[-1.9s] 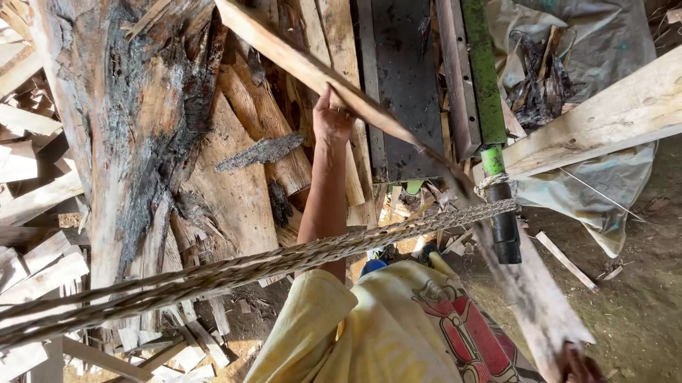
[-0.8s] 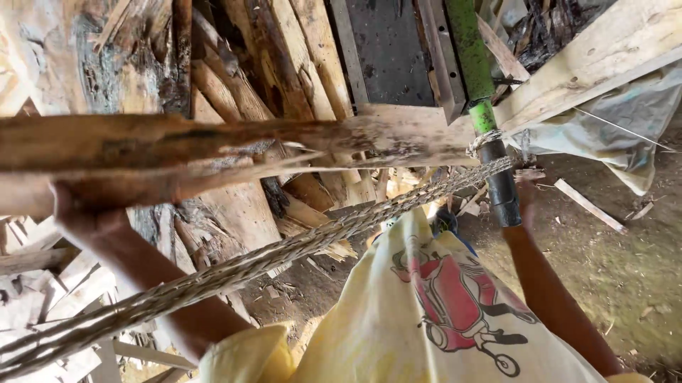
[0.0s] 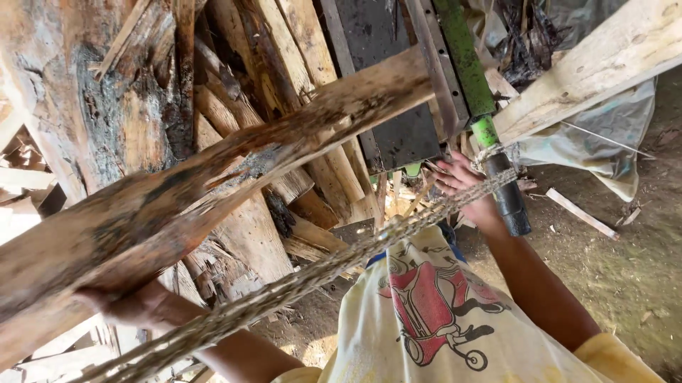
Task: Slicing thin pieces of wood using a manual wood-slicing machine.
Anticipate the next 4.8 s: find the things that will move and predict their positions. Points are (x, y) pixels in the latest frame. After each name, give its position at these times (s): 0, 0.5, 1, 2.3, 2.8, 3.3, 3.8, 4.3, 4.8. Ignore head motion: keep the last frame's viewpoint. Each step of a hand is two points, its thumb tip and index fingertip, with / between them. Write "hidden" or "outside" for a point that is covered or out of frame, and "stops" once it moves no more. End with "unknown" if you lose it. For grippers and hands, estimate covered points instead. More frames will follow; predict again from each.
thin wood sheet with dark stains: (213, 186) (323, 137) (303, 140) (265, 133) (310, 131) (278, 138) (262, 162) (359, 140) (388, 131)
green slicer blade lever: (467, 69) (445, 74) (441, 90) (441, 88) (473, 70) (442, 67) (469, 69) (457, 55) (457, 55)
left hand: (77, 292)/(75, 269) (310, 156)/(311, 152) (336, 151)/(336, 146) (322, 136)/(321, 130) (319, 136)/(326, 130) (307, 144)/(314, 141) (287, 163)/(286, 158) (342, 152)/(340, 151) (367, 137)/(369, 137)
right hand: (466, 167)/(453, 153) (483, 210)/(487, 175) (473, 211)/(486, 180) (461, 206)/(474, 182) (481, 199)/(498, 172) (452, 202)/(464, 183) (484, 192)/(487, 171) (429, 214)/(422, 198) (434, 203)/(437, 200)

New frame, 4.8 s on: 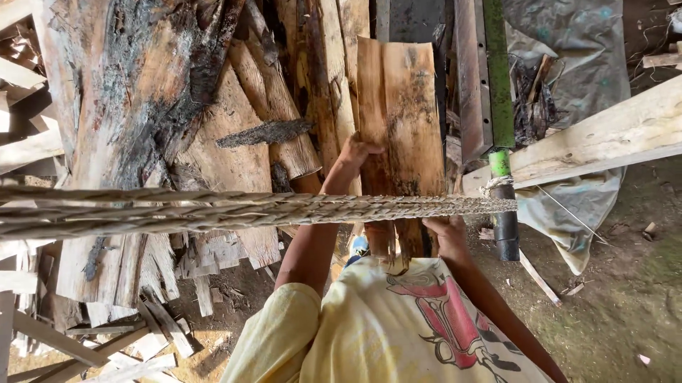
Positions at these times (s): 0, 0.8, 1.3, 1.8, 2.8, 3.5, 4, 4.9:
thin wood sheet with dark stains: (400, 144) (410, 132) (407, 95) (409, 74) (394, 63) (393, 70) (407, 64) (410, 86)
green slicer blade lever: (498, 90) (498, 90) (491, 85) (477, 89) (481, 83) (482, 69) (489, 64) (488, 80)
left hand: (377, 144)/(378, 145) (386, 165)/(368, 147) (402, 158)/(392, 149) (402, 131)/(388, 122) (381, 132)/(358, 112) (422, 119)/(412, 111) (371, 110)/(375, 108) (392, 133)/(380, 114)
right hand: (425, 221)/(428, 219) (432, 215)/(430, 206) (503, 215)/(504, 189) (468, 225)/(488, 201) (473, 228)/(487, 206) (469, 223)/(484, 205) (473, 222)/(492, 202) (479, 227)/(500, 199)

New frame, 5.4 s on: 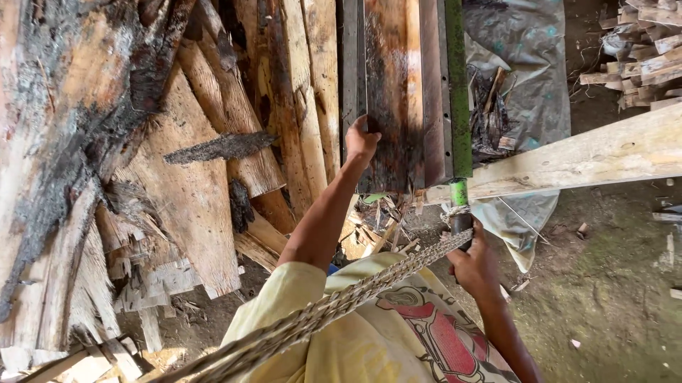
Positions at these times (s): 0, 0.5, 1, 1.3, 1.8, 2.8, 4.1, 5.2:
thin wood sheet with dark stains: (394, 90) (391, 91) (396, 102) (385, 100) (373, 87) (381, 99) (386, 105) (383, 155)
green slicer blade lever: (458, 106) (430, 105) (422, 116) (436, 114) (453, 120) (479, 121) (450, 112) (475, 152)
left hand: (378, 135)/(366, 116) (380, 131)/(369, 114) (380, 131)/(374, 115) (371, 134)/(364, 117) (390, 153)/(365, 123) (357, 148)/(358, 137) (368, 156)/(361, 133) (377, 191)/(372, 178)
right hand: (449, 251)/(461, 220) (439, 248)/(452, 219) (426, 247)/(439, 227) (441, 252)/(452, 228) (438, 248)/(450, 230) (439, 248)/(454, 226) (442, 247)/(453, 219) (418, 240)/(414, 230)

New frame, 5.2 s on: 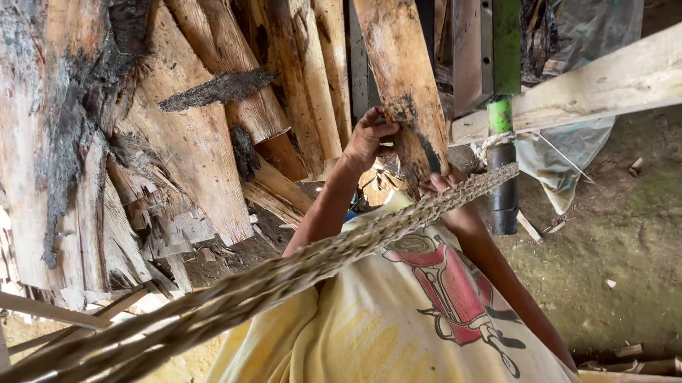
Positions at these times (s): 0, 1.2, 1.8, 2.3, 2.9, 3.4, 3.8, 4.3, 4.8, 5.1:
thin wood sheet with dark stains: (403, 85) (368, 59) (358, 77) (364, 65) (390, 76) (387, 83) (372, 85) (379, 86) (420, 60) (423, 46)
green slicer blade lever: (504, 64) (504, 64) (504, 64) (504, 64) (504, 64) (504, 64) (504, 64) (504, 64) (504, 64) (519, 6)
left hand: (396, 126)/(391, 113) (390, 79)/(374, 56) (372, 91)/(363, 83) (355, 108)/(352, 94) (377, 125)/(370, 98) (378, 137)/(373, 118) (350, 69)/(347, 57) (363, 79)/(355, 69) (404, 144)/(392, 106) (399, 118)/(394, 74)
right hand: (441, 178)/(437, 169) (446, 202)/(443, 200) (434, 200)/(432, 195) (423, 180)/(430, 163) (430, 174)/(431, 166) (434, 181)/(428, 176) (432, 189)/(429, 183) (430, 189)/(432, 179) (492, 166)/(479, 150) (483, 189)/(498, 151)

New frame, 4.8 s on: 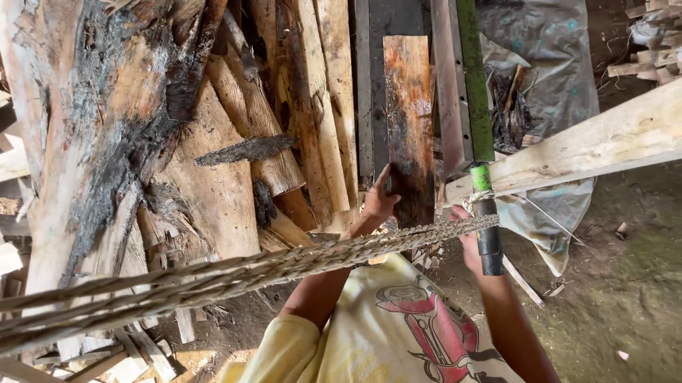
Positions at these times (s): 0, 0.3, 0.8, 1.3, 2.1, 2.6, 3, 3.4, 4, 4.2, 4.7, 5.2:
thin wood sheet with dark stains: (409, 128) (411, 117) (410, 104) (406, 105) (395, 106) (408, 121) (398, 144) (362, 143) (245, 179) (170, 198) (305, 160) (326, 146)
green slicer blade lever: (476, 101) (472, 98) (447, 112) (438, 113) (429, 121) (462, 127) (474, 133) (474, 133) (474, 133) (474, 133) (474, 133) (489, 116)
thin brown wood sliver: hidden hidden hidden hidden hidden (427, 125) (420, 155) (434, 192) (488, 150) (444, 211) hidden hidden
left hand: (398, 198)/(386, 165) (393, 176)/(387, 139) (397, 150)/(391, 122) (394, 145)/(389, 117) (393, 141)/(376, 116) (405, 145)/(401, 142) (394, 195)/(389, 187) (380, 215)/(377, 204) (294, 191)/(296, 189) (222, 193)/(220, 183) (343, 154)/(347, 151) (366, 143)/(366, 144)
right hand: (478, 219)/(466, 204) (471, 238)/(481, 204) (451, 247)/(471, 209) (451, 242)/(468, 207) (444, 239)/(460, 208) (458, 246)/(480, 210) (435, 223)/(427, 218) (431, 215)/(425, 213) (486, 210)/(465, 206) (459, 221)/(449, 209) (517, 203)/(487, 188) (483, 245)/(499, 204)

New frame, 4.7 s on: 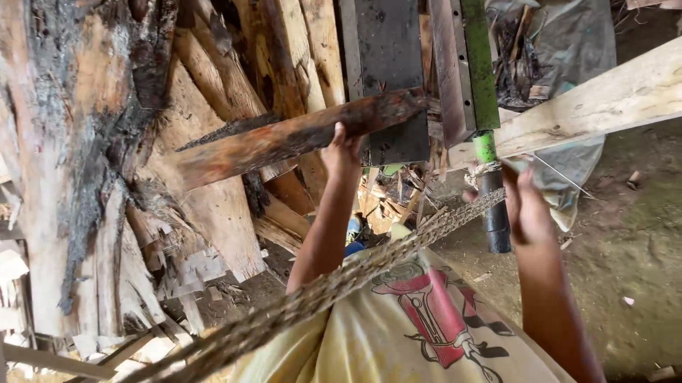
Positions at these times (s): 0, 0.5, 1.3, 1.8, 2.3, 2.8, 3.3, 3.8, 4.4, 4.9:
thin wood sheet with dark stains: (298, 136) (320, 119) (299, 153) (202, 247) hidden hidden hidden hidden hidden hidden
green slicer blade lever: (481, 80) (492, 72) (446, 52) (485, 113) (502, 87) (560, 2) (513, 2) outside outside outside
narrow wood slat with dark end: hidden hidden hidden hidden hidden (518, 6) (484, 16) outside outside (297, 127)
left hand: (337, 126)/(342, 122) (361, 112)/(362, 113) (337, 153)/(333, 147) (251, 254)/(241, 244) (251, 270)/(250, 255) (574, 233)/(569, 209) (525, 198)/(533, 194) (543, 193)/(547, 183) (407, 141)/(388, 106) (296, 114)/(296, 118)
right hand: (524, 167)/(492, 152) (488, 213)/(504, 168) (450, 204)/(464, 182) (467, 204)/(480, 186) (518, 196)/(504, 177) (424, 176)/(424, 174) (406, 151)/(407, 147) (445, 137)/(442, 135) (518, 143)/(516, 134) (478, 135)/(481, 110)

